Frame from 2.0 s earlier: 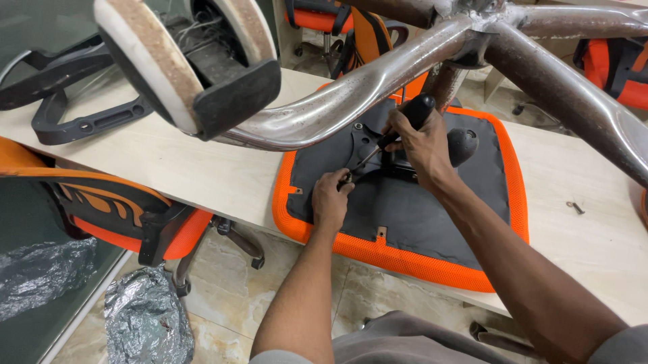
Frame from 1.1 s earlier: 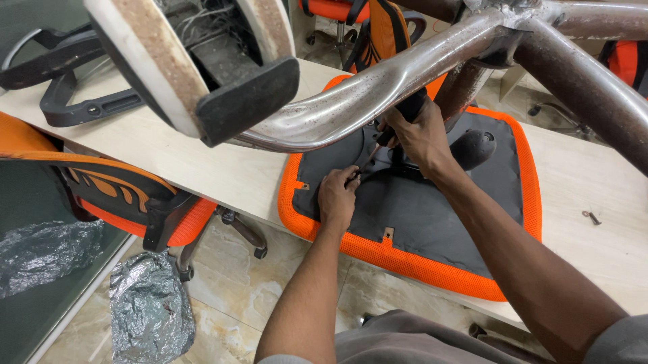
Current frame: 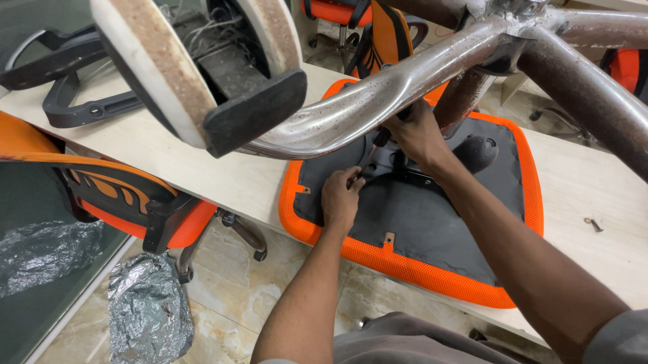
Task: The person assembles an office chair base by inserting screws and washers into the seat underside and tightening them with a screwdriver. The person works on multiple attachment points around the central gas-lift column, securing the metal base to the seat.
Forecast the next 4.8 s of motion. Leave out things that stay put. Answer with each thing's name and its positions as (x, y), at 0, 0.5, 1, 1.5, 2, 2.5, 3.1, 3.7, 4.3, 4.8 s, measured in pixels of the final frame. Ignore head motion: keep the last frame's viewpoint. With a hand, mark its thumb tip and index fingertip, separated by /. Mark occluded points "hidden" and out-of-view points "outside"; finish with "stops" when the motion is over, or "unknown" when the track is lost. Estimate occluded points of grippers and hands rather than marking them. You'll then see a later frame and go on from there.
black-handled screwdriver: (386, 133) (381, 135) (383, 126) (381, 123) (384, 119) (375, 126) (380, 124) (388, 135) (387, 138) (356, 142)
chrome five-leg chair base with casters: (508, 30) (508, 30) (508, 30) (508, 30) (508, 30) (508, 30) (508, 30) (522, 25) (522, 27) (542, 23)
left hand: (364, 179)/(359, 169) (369, 166)/(368, 165) (370, 165)/(368, 164) (366, 164)/(367, 160) (364, 164)/(370, 155) (364, 165)/(367, 156) (363, 154)/(366, 153) (367, 158)/(371, 156) (367, 160)/(372, 157) (363, 168)/(363, 172)
right hand: (376, 110)/(383, 106) (375, 128)/(379, 123) (369, 124)/(382, 109) (367, 118)/(382, 105) (366, 122)/(383, 99) (370, 104)/(373, 104) (374, 118)/(382, 103) (424, 78)/(412, 71) (410, 80)/(404, 66) (413, 87)/(382, 70)

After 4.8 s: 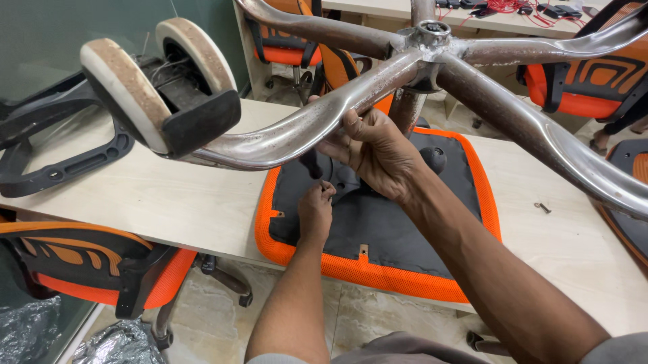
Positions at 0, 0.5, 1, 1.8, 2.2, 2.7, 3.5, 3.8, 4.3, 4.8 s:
black-handled screwdriver: (312, 164) (321, 159) (312, 156) (356, 145) (334, 143) (339, 145) (341, 144) (336, 145) (336, 145) (328, 142)
chrome five-leg chair base with casters: (427, 56) (411, 53) (391, 59) (406, 64) stops
left hand: (332, 188)/(332, 192) (330, 187)/(331, 190) (331, 191)/(332, 194) (332, 189)/(333, 191) (331, 194)/(333, 190) (327, 203)/(331, 191) (332, 202)/(333, 192) (331, 200)/(333, 194) (331, 199)/(333, 193) (331, 190)/(332, 193)
right hand: (346, 113)/(323, 103) (321, 109)/(303, 101) (306, 93)/(295, 95) (347, 137)/(373, 119) (328, 141)/(336, 122) (333, 142)/(342, 127) (333, 142)/(345, 127) (329, 147)/(340, 127) (330, 146)/(340, 125) (317, 135)/(340, 103)

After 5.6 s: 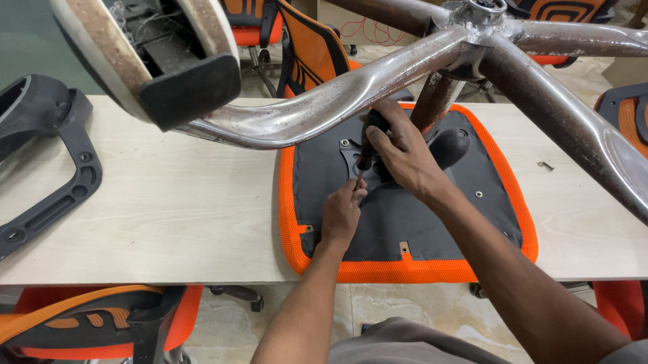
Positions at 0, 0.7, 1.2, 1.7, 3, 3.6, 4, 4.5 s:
right hand: (365, 127)/(365, 103) (367, 131)/(371, 103) (366, 140)/(368, 106) (361, 137)/(375, 118) (359, 138)/(376, 100) (354, 145)/(362, 113) (367, 140)/(372, 112) (365, 141)/(375, 120)

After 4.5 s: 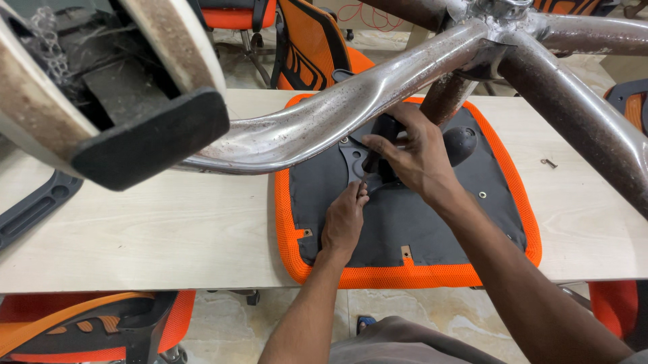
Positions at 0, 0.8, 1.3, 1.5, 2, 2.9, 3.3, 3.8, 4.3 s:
right hand: (366, 142)/(377, 120) (363, 142)/(380, 113) (363, 130)/(376, 101) (379, 130)/(387, 108) (373, 129)/(387, 105) (368, 131)/(378, 109) (365, 142)/(376, 116) (377, 125)/(376, 95) (371, 136)/(376, 112)

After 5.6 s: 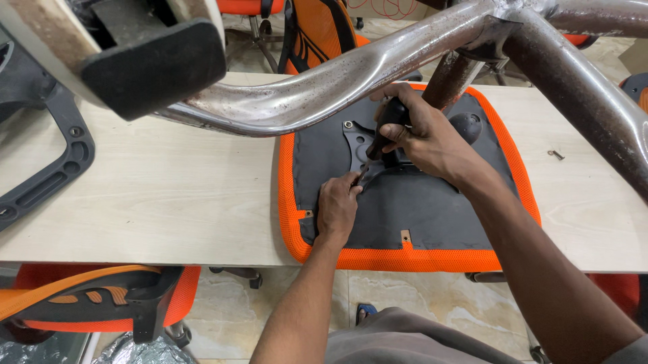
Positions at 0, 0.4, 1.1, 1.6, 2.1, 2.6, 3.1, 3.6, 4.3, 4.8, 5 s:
black-handled screwdriver: (384, 131) (385, 132) (375, 132) (383, 131) (377, 133) (376, 127) (376, 135) (380, 135) (371, 138) stops
right hand: (379, 131)/(374, 104) (380, 129)/(371, 103) (372, 118)/(374, 89) (377, 124)/(389, 99) (371, 115)/(371, 83) (356, 127)/(378, 83) (359, 134)/(366, 104) (374, 112)/(375, 83) (362, 125)/(360, 104) (363, 114)/(378, 96) (357, 127)/(364, 113)

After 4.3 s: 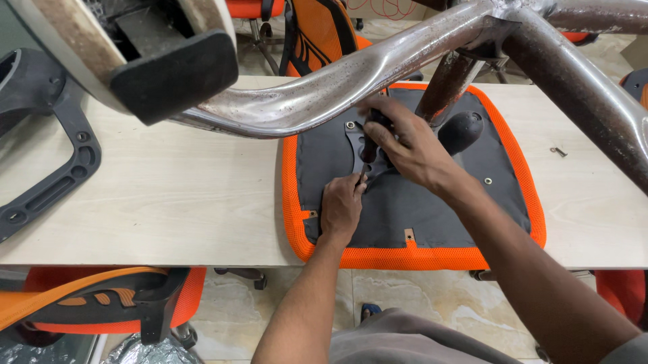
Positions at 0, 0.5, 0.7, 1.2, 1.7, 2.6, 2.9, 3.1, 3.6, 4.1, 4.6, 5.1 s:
black-handled screwdriver: (373, 139) (377, 138) (376, 139) (378, 134) (389, 143) (372, 132) (374, 132) (370, 133) (370, 139) (384, 128) (436, 197) (549, 247)
left hand: (365, 183)/(362, 177) (364, 182)/(362, 178) (364, 182)/(362, 179) (364, 183)/(361, 177) (364, 186)/(361, 179) (363, 182)/(362, 181) (363, 182)/(362, 180) (364, 183)/(363, 181) (363, 183)/(362, 180) (364, 183)/(361, 176) (363, 186)/(363, 182) (413, 263)/(404, 231)
right hand: (364, 126)/(362, 104) (365, 115)/(379, 96) (359, 127)/(366, 113) (369, 113)/(375, 99) (373, 115)/(384, 120) (375, 113)/(363, 103) (369, 121)/(371, 106) (360, 126)/(358, 114) (361, 140)/(365, 115) (377, 123)/(379, 103) (411, 185)/(419, 182) (522, 221)/(536, 239)

